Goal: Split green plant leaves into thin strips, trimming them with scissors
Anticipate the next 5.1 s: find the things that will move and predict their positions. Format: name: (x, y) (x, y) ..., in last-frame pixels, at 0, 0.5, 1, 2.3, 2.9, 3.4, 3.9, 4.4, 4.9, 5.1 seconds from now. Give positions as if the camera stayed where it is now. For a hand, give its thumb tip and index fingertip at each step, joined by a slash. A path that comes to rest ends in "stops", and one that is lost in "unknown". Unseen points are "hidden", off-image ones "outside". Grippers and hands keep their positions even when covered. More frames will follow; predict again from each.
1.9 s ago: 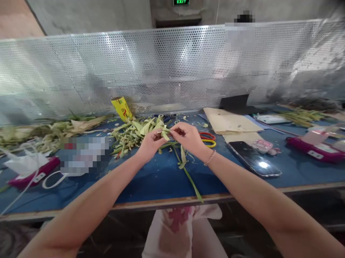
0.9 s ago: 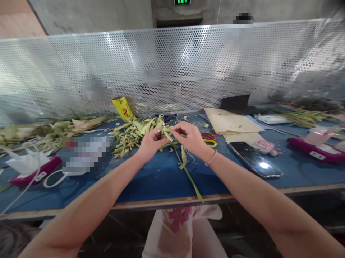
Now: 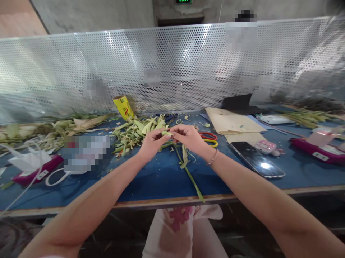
small pale green leaf strip: (168, 134) (168, 136) (168, 133) (169, 135) (169, 134) (169, 138) (169, 137) (168, 143) (169, 145) (170, 144)
left hand: (171, 136)/(171, 129) (173, 139)/(174, 131) (172, 135)/(172, 139) (170, 138)/(172, 130) (168, 132)/(166, 135) (167, 133)/(165, 138) (166, 132)/(165, 137) (170, 138)/(169, 141) stops
right hand: (169, 134)/(170, 137) (170, 136)/(175, 139) (170, 137)/(173, 140) (172, 136)/(172, 140) (173, 134)/(172, 136) (172, 137)/(172, 140) (173, 137)/(173, 140) (174, 140)/(174, 143) stops

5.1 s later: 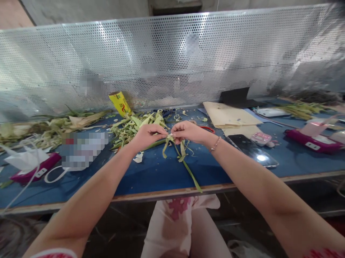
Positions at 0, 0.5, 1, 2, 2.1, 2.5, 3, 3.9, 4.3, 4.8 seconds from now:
small pale green leaf strip: (168, 139) (170, 139) (169, 136) (164, 140) (164, 141) (167, 140) (166, 141) (167, 136) (167, 132) (156, 132)
left hand: (168, 136)/(167, 137) (171, 139)/(169, 135) (171, 133)/(165, 137) (167, 139)/(164, 139) (167, 139)/(164, 139) (170, 138)/(168, 140) (169, 138)/(167, 137) (164, 138)/(165, 139) (165, 135)/(167, 136) (160, 127)/(159, 129)
right hand: (170, 137)/(173, 138) (173, 137)/(175, 139) (172, 132)/(174, 135) (171, 140)/(171, 141) (172, 140)/(172, 142) (173, 138)/(172, 140) (169, 136)/(173, 141) (166, 133)/(170, 137) (168, 132)/(173, 137) (174, 123)/(172, 129)

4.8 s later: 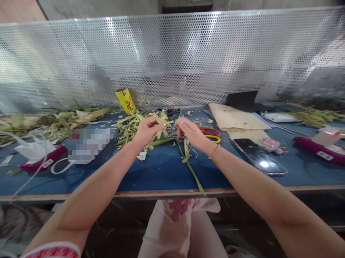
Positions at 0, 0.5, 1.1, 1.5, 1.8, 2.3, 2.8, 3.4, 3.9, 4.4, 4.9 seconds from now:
small pale green leaf strip: (161, 130) (156, 127) (168, 134) (164, 133) (161, 131) (159, 129) (171, 134) (172, 135) (173, 136) (174, 137) (171, 128)
left hand: (165, 125)/(164, 127) (158, 123)/(156, 124) (170, 132)/(168, 132) (166, 130)/(164, 130) (163, 127)/(160, 128) (162, 123)/(160, 126) (176, 137)/(174, 139) (175, 136)/(174, 138) (176, 137)/(173, 140) (178, 139)/(176, 142) (172, 128)/(170, 131)
right hand: (179, 122)/(177, 128) (176, 131)/(176, 134) (178, 123)/(178, 127) (190, 117)/(190, 120) (208, 102)/(205, 104) (204, 106)/(199, 106) (174, 129)/(174, 131) (176, 127)/(177, 131) (182, 124)/(181, 127) (177, 131)/(176, 134) (176, 130)/(173, 131)

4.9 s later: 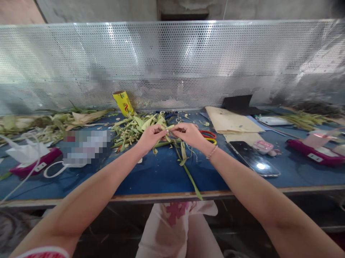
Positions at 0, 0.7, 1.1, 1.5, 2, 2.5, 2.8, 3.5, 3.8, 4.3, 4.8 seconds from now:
right hand: (173, 133)/(170, 134) (175, 126)/(168, 130) (169, 133)/(170, 134) (170, 132)/(171, 132) (170, 133)/(173, 134) (172, 133)/(177, 135) (173, 132)/(177, 134) (175, 129)/(174, 132) (175, 130)/(175, 135) (173, 131)/(174, 133) (175, 123)/(178, 125)

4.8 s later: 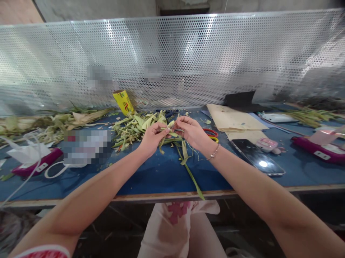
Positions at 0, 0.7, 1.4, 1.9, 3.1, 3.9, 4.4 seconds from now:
right hand: (176, 121)/(179, 123) (177, 123)/(178, 125) (173, 126)/(173, 129) (173, 124)/(173, 126) (172, 129)/(176, 128) (172, 128)/(173, 133) (176, 130)/(172, 133)

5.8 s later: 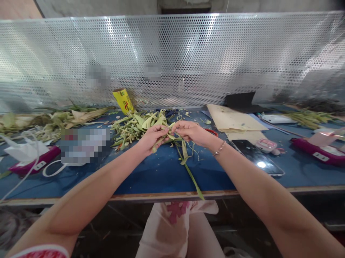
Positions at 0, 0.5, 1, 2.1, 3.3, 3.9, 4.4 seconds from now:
right hand: (176, 131)/(174, 133) (178, 131)/(175, 135) (175, 130)/(175, 137) (175, 123)/(175, 137) (172, 132)/(180, 134) (176, 136)/(176, 138) (178, 140)/(172, 136)

